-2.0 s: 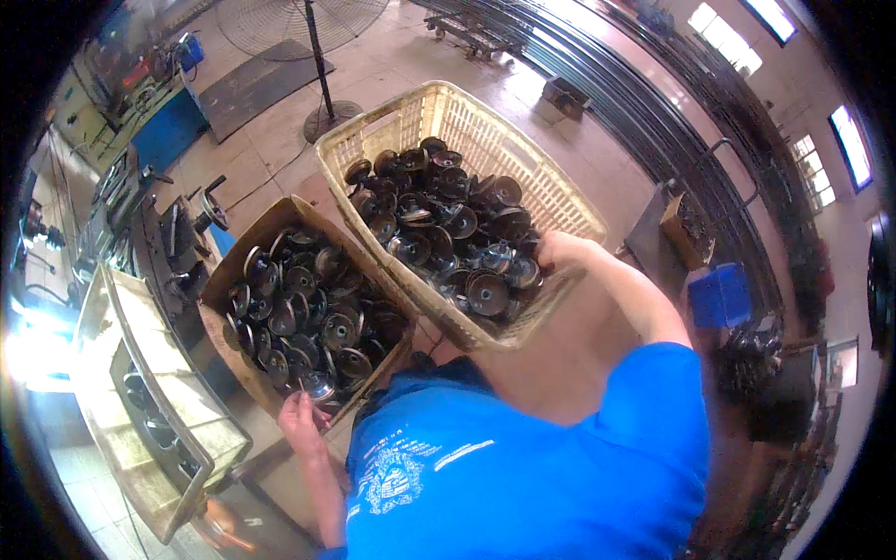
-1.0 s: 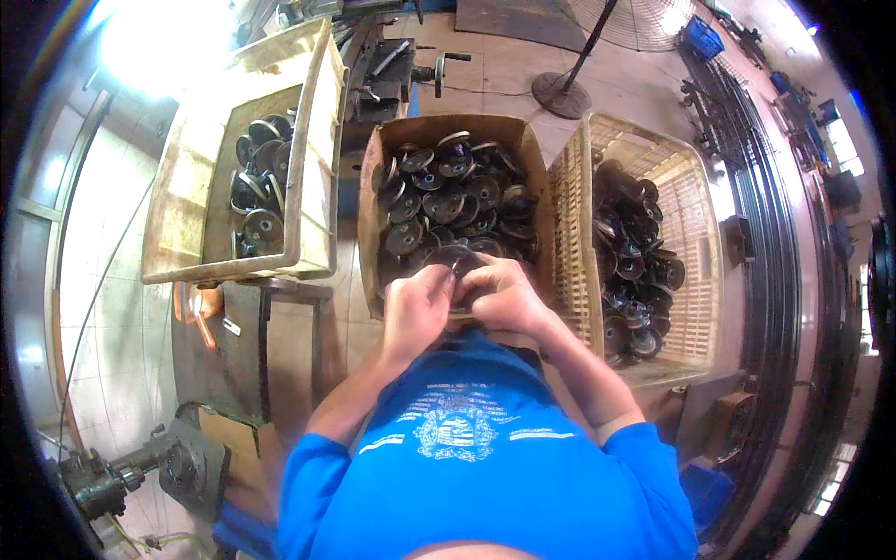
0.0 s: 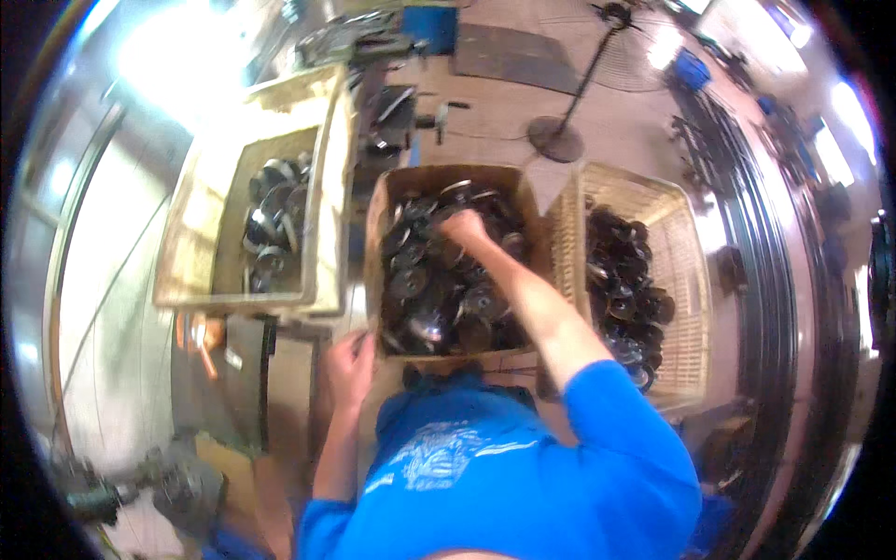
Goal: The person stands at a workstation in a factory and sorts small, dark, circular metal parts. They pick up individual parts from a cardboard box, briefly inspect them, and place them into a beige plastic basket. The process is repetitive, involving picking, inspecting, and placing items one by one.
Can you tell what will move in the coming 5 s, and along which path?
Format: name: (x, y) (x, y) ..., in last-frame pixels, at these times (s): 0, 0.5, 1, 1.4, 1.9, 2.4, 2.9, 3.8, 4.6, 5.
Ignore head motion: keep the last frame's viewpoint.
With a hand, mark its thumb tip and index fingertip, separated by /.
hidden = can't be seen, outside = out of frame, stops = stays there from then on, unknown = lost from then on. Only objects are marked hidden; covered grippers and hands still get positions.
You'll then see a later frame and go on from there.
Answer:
thin metal pin tool: (364, 336) (370, 325) (419, 313) (415, 323) (410, 327) (461, 322) (432, 295) (425, 318) (400, 304) (351, 339)
dark round metal disc part: hidden hidden hidden hidden (573, 303) (620, 298) (523, 280) (441, 320) (409, 289) (411, 201)
left hand: (369, 338)/(370, 336) (370, 330)/(373, 329) (416, 320)/(416, 321) (412, 332)/(412, 332) (410, 336)/(412, 335) (455, 329)/(459, 328) (425, 296)/(433, 290) (421, 323)/(424, 324) (398, 314)/(398, 314) (353, 346)/(359, 349)
right hand: (445, 229)/(448, 233) (578, 281)/(571, 258) (628, 348)/(626, 344) (625, 329)/(623, 325) (571, 300)/(570, 303) (633, 312)/(622, 303) (574, 300)/(533, 298) (456, 361)/(435, 344) (421, 326)/(414, 294) (410, 195)/(405, 196)

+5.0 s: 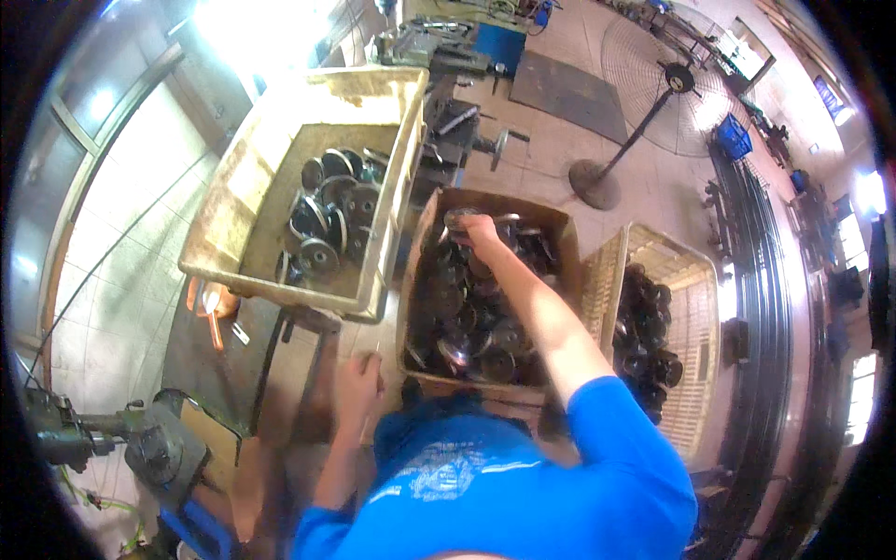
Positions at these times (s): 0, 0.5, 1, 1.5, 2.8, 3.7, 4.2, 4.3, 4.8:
thin metal pin tool: (377, 349) (404, 348) (432, 347) (430, 359) (477, 332) (447, 315) (426, 324) (422, 326) (403, 334)
dark round metal disc part: hidden hidden (650, 368) (636, 357) (496, 338) (481, 275) (440, 220) (452, 215) (457, 223)
left hand: (378, 356)/(382, 360) (348, 375)/(352, 380) (429, 353)/(429, 357) (427, 365)/(426, 368) (473, 343)/(473, 341) (447, 322)/(447, 327) (365, 354)/(369, 355) (366, 354)/(368, 355) (400, 342)/(397, 345)
right hand: (460, 218)/(454, 217) (456, 230)/(451, 228) (650, 370)/(649, 368) (645, 360)/(640, 355) (502, 377)/(492, 333) (479, 298)/(482, 273) (441, 235)/(445, 235) (446, 234)/(448, 233) (672, 338)/(670, 338)

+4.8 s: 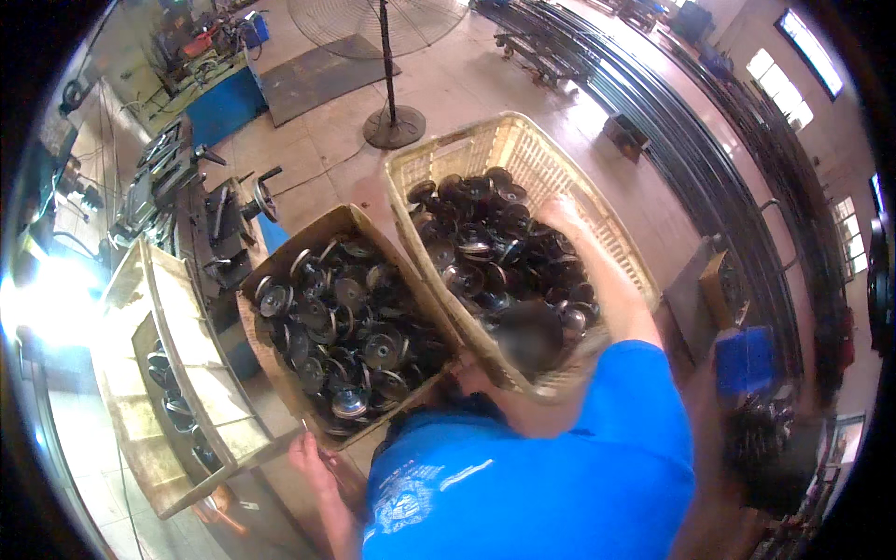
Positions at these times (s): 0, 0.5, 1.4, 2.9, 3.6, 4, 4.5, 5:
thin metal pin tool: (305, 426) (326, 419) (330, 398) (332, 402) (328, 397) (326, 393) (306, 434) (319, 432)
dark round metal disc part: hidden (550, 237) (504, 254) (333, 406) (334, 391) (329, 391) (157, 434) (162, 439)
left hand: (307, 435)/(311, 436) (326, 427)/(331, 428) (333, 407)/(338, 405) (335, 411)/(338, 405) (330, 401)/(337, 399) (330, 401)/(329, 395) (312, 443)/(319, 440) (296, 462)/(304, 462)
right hand: (535, 211)/(536, 211) (561, 249)/(565, 242) (547, 259)/(508, 258) (374, 424)/(345, 415) (371, 411)/(348, 405) (367, 408)/(342, 396) (182, 429)/(167, 424) (152, 417)/(157, 415)

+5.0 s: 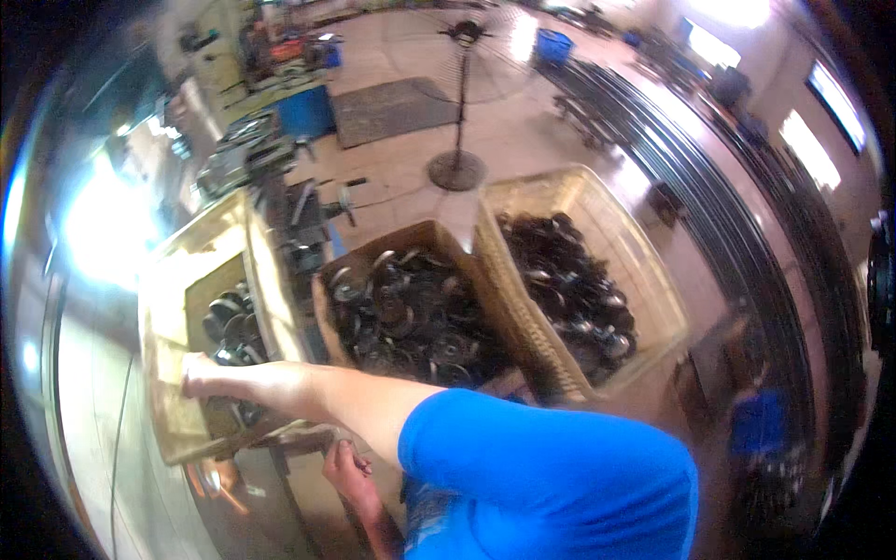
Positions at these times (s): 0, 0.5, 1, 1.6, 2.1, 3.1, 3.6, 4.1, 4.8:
thin metal pin tool: (380, 410) (393, 410) (406, 410) (417, 355) (410, 365) (411, 366) (413, 366) (391, 371) (341, 431)
dark round metal disc part: (216, 375) (213, 385) (210, 394) stops
dark round metal disc part: hidden hidden (598, 269) (475, 290) (421, 359) (423, 365) (425, 367) (402, 366) (409, 258)
left hand: (349, 436)/(356, 438) (371, 424)/(376, 426) (409, 415)/(413, 416) (417, 371)/(419, 367) (409, 377)/(408, 373) (410, 378)/(411, 378) (414, 373)/(417, 372) (398, 372)/(398, 373) (339, 438)/(347, 443)
right hand: (193, 368)/(199, 368) (578, 227)/(581, 231) (597, 246)/(594, 250) (521, 300)/(481, 293) (461, 391)/(421, 372) (457, 397)/(421, 380) (453, 404)/(433, 390) (426, 395)/(401, 363) (421, 238)/(422, 234)

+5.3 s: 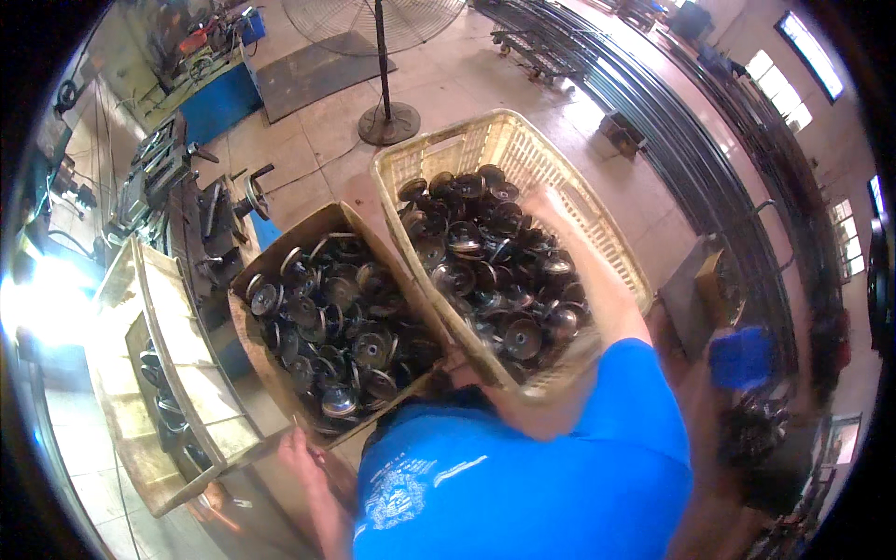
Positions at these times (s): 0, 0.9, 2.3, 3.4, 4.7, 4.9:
thin metal pin tool: (295, 421) (307, 421) (315, 396) (311, 385) (294, 431) (300, 424)
dark round metal disc part: hidden (523, 240) (325, 397) (319, 380) hidden hidden
left hand: (296, 430)/(300, 430) (308, 429)/(314, 435) (317, 407)/(320, 402) (312, 391)/(312, 387) (295, 439)/(301, 439) (300, 432)/(304, 431)
right hand: (525, 207)/(527, 203) (531, 243)/(522, 226) (355, 418)/(348, 412) (338, 407)/(329, 390) (562, 278)/(562, 272) (567, 288)/(556, 281)

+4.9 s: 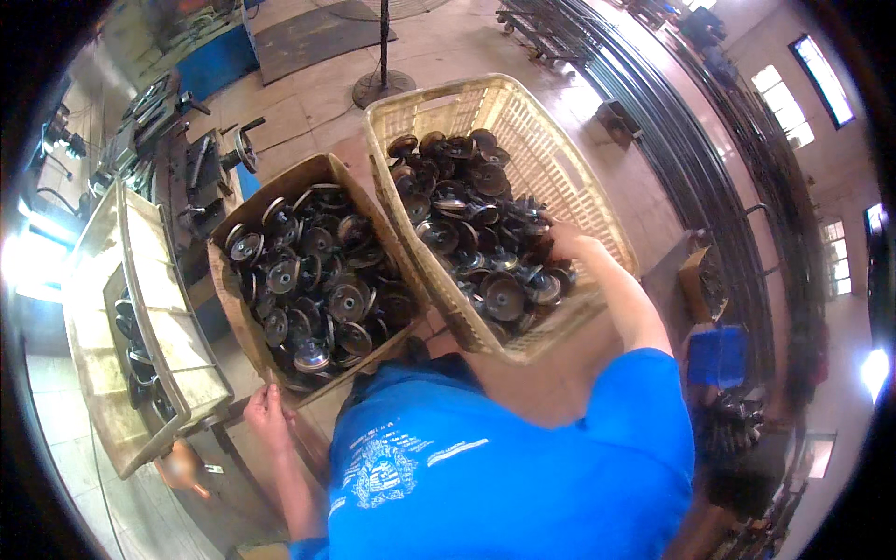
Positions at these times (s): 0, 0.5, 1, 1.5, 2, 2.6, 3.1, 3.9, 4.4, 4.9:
thin metal pin tool: (272, 378) (276, 382) (287, 338) (285, 351) (293, 351) (291, 343) (281, 337) (260, 347) (289, 341) (283, 405)
dark round metal disc part: (542, 244) (530, 227) (363, 262) (298, 349) (300, 345) (298, 337) (282, 331) (267, 335) (283, 297) (130, 325)
left hand: (271, 386)/(276, 385) (277, 391)/(282, 391) (290, 355)/(291, 352) (286, 363)/(288, 357) (296, 358)/(297, 353) (295, 347)/(303, 344) (284, 344)/(289, 337) (264, 350)/(268, 345) (288, 341)/(289, 337) (287, 414)/(297, 415)
right hand: (554, 256)/(543, 249) (541, 239)/(534, 220) (410, 264)/(367, 268) (329, 368)/(310, 365) (331, 383)/(313, 359) (334, 367)/(315, 356) (313, 351)/(280, 330) (298, 356)/(274, 335) (316, 325)/(283, 288) (153, 338)/(136, 319)

